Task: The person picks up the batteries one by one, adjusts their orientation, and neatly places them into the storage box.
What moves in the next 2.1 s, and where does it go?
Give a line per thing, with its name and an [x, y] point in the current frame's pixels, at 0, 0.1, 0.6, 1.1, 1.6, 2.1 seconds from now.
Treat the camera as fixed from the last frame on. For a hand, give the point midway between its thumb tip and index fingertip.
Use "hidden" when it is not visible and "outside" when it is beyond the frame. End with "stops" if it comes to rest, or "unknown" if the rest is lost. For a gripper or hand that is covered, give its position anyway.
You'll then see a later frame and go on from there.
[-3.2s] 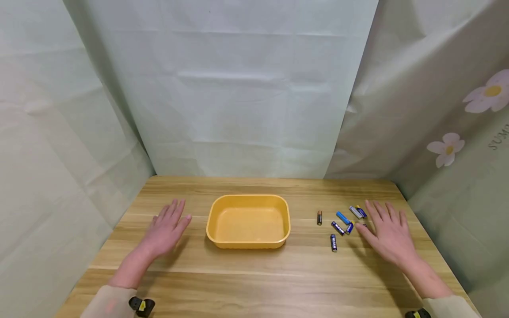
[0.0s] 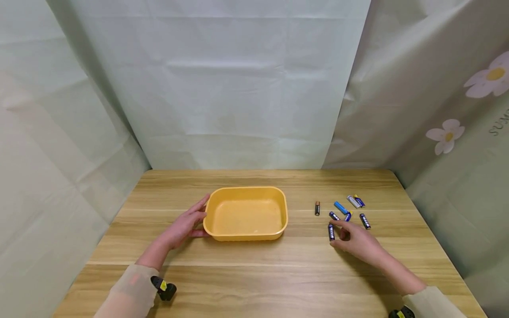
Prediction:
dark blue battery with white lettering: [331, 232] [331, 232] [331, 232] [331, 232] [327, 220] [307, 206]
right hand: [322, 232] [322, 233] [322, 233] [323, 234] [318, 221] [299, 208]

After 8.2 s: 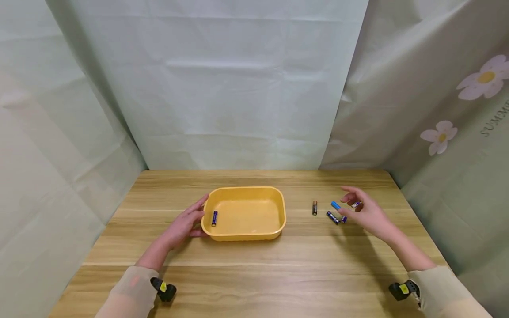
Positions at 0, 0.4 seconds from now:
right hand: [332, 199] [353, 201]

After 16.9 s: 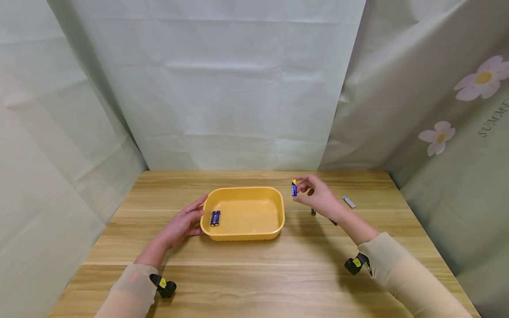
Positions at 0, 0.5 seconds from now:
blue battery with yellow tip: [294, 188] [259, 189]
right hand: [284, 188] [248, 190]

